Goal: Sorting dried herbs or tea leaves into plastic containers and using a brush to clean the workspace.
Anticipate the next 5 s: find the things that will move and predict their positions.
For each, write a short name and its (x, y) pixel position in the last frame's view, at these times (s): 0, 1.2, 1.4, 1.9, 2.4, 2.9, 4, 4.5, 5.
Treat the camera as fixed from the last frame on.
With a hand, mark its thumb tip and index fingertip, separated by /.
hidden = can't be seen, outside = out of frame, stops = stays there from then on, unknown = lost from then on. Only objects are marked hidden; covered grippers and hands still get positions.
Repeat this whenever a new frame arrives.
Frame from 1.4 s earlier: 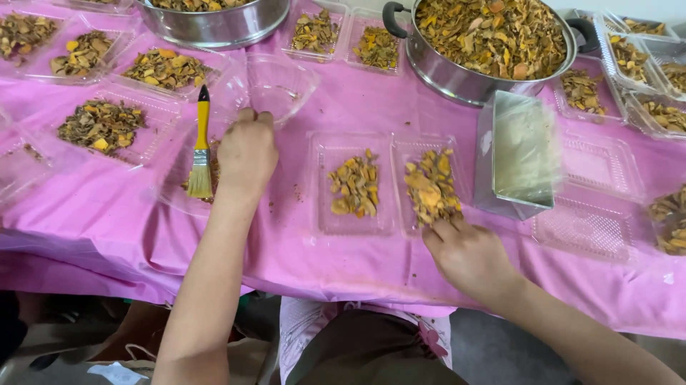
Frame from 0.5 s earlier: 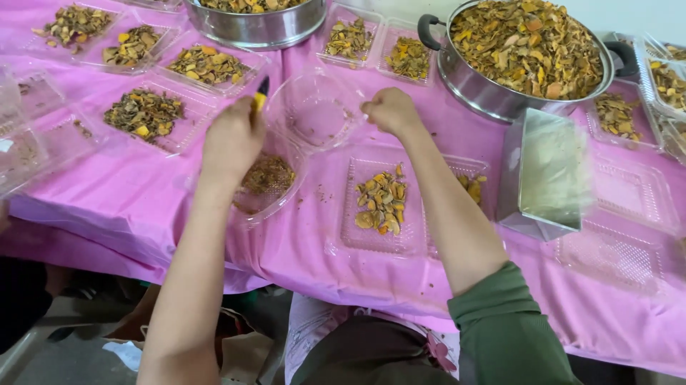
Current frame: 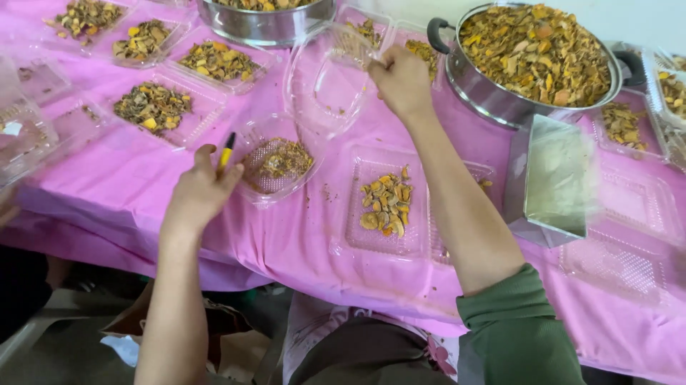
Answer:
yellow-handled paintbrush: (225, 158) (182, 173) (233, 146) (484, 170) (560, 157) (511, 168) (513, 167) (488, 183) (515, 171)
rounded clear clamshell container with herb crumbs: (300, 126) (281, 129) stops
small tan dried herb slice: hidden hidden hidden hidden hidden (407, 163) (408, 149) (358, 136) (314, 124)
left hand: (238, 162)/(216, 151) (190, 182)/(184, 165) (242, 163)/(224, 130) (443, 175)/(452, 154) (361, 198)/(357, 201) (406, 164)/(400, 165) (396, 152)/(394, 155) (358, 113)/(354, 117) (369, 199)/(363, 189)
right hand: (375, 63)/(383, 75) (345, 83)/(366, 59) (357, 71)/(377, 19) (499, 173)/(494, 174) (616, 139)/(609, 146) (535, 177)/(544, 177) (516, 187)/(515, 182) (491, 186)/(489, 183) (526, 175)/(526, 172)

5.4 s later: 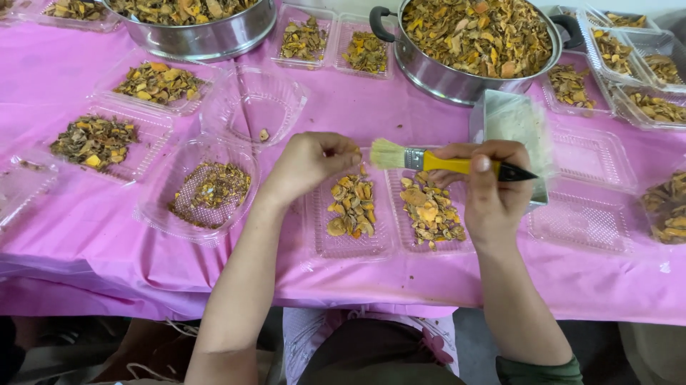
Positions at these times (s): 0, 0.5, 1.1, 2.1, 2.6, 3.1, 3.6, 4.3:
yellow-handled paintbrush: (447, 163) (439, 156) (440, 167) (440, 166) (432, 167) (409, 181) (451, 154) (442, 161)
small brownish dried herb slice: (359, 156) (364, 140) (357, 134) (238, 131) stops
round orange dried herb slice: hidden hidden hidden hidden (358, 164) (350, 149) (360, 154) (356, 151)
left hand: (356, 159)/(358, 155) (361, 139)/(363, 132) (355, 133)/(356, 134) (335, 179)/(329, 170) (344, 165)/(346, 169) (341, 151)/(346, 153) (352, 147)/(367, 150) (354, 152)/(367, 151)
right hand: (490, 157)/(482, 153) (483, 168)/(466, 164) (490, 180)/(474, 172) (470, 161)/(444, 163) (467, 165)/(435, 167) (426, 173)/(415, 176) (516, 146)/(492, 156) (508, 149)/(489, 156)

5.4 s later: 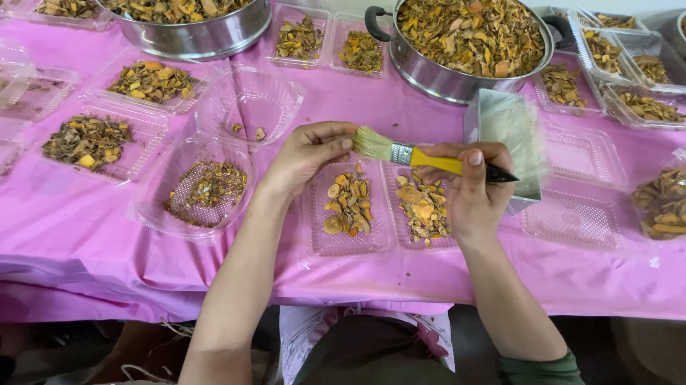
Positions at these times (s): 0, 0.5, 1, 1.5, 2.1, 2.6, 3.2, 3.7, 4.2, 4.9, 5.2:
yellow-handled paintbrush: (431, 159) (420, 167) (425, 170) (430, 165) (422, 170) (420, 163) (422, 174) (432, 162) (408, 174) (430, 174) (395, 189)
round orange dried herb slice: (355, 140) (352, 135) (295, 122) (241, 111) stops
yellow dried herb slice: hidden hidden hidden hidden hidden (351, 159) (353, 179) (355, 149) (355, 143) (356, 148) (335, 127)
left hand: (349, 144)/(357, 128) (350, 147)/(355, 130) (273, 116)/(268, 100) (334, 185)/(332, 188) (343, 188)/(333, 186) (347, 167)/(352, 153) (351, 187)/(348, 180) (349, 159)/(347, 148) (353, 156)/(357, 137) (354, 148)/(362, 131) (327, 127)/(332, 113)
right hand: (484, 151)/(466, 156) (477, 158)/(456, 161) (469, 154)/(449, 161) (473, 146)/(457, 153) (448, 146)/(426, 158) (460, 157)/(441, 161) (450, 156)/(426, 165) (475, 153)/(455, 158) (441, 163)/(425, 168) (477, 158)/(448, 166) (412, 167)/(395, 178)

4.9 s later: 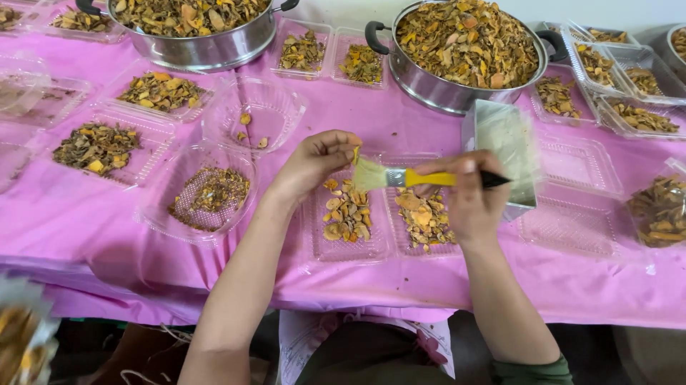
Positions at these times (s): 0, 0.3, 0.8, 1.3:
yellow-handled paintbrush: (427, 178) (393, 193) (436, 168) (432, 168)
yellow dried herb slice: (356, 154) (335, 133) (242, 131) (242, 131)
left hand: (354, 154)/(361, 138) (327, 133)/(333, 121) (329, 183)/(327, 174) (319, 190)/(323, 190)
right hand: (471, 163)/(444, 170) (409, 172)/(393, 183) (475, 150)/(452, 158) (458, 151)/(447, 157)

